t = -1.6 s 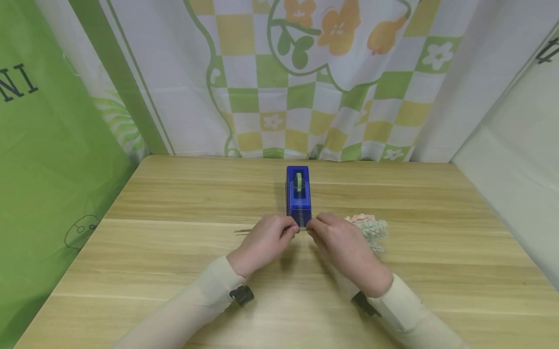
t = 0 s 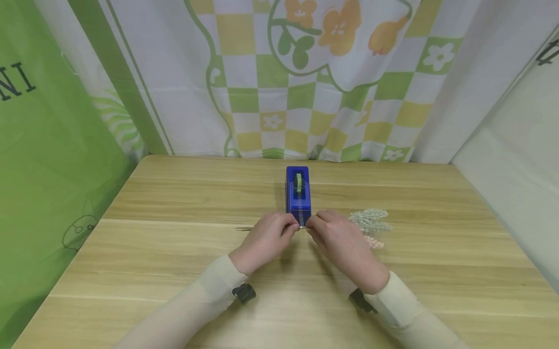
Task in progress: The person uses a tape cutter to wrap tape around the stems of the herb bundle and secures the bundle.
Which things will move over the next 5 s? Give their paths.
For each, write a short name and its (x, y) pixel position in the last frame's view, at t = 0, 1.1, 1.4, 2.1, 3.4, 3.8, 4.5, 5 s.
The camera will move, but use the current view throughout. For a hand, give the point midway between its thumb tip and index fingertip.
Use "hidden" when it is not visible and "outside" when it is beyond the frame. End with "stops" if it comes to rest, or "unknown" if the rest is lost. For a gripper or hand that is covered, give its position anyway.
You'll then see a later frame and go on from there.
artificial herb bundle: (367, 225) (366, 227) (366, 227) (362, 222) (360, 220) (360, 219) stops
left hand: (302, 228) (302, 225) (301, 227) (303, 225) (298, 205) stops

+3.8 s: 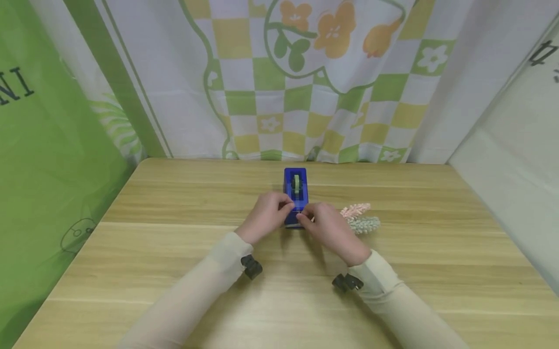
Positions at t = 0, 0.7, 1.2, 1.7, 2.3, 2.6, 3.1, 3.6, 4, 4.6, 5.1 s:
artificial herb bundle: (357, 219) (357, 217) (357, 215) (356, 214) (359, 218) (361, 217) (362, 219) (364, 220) (364, 221) (364, 220) (368, 227)
left hand: (298, 207) (298, 207) (298, 207) (298, 207) (294, 204) (299, 218) (302, 225) stops

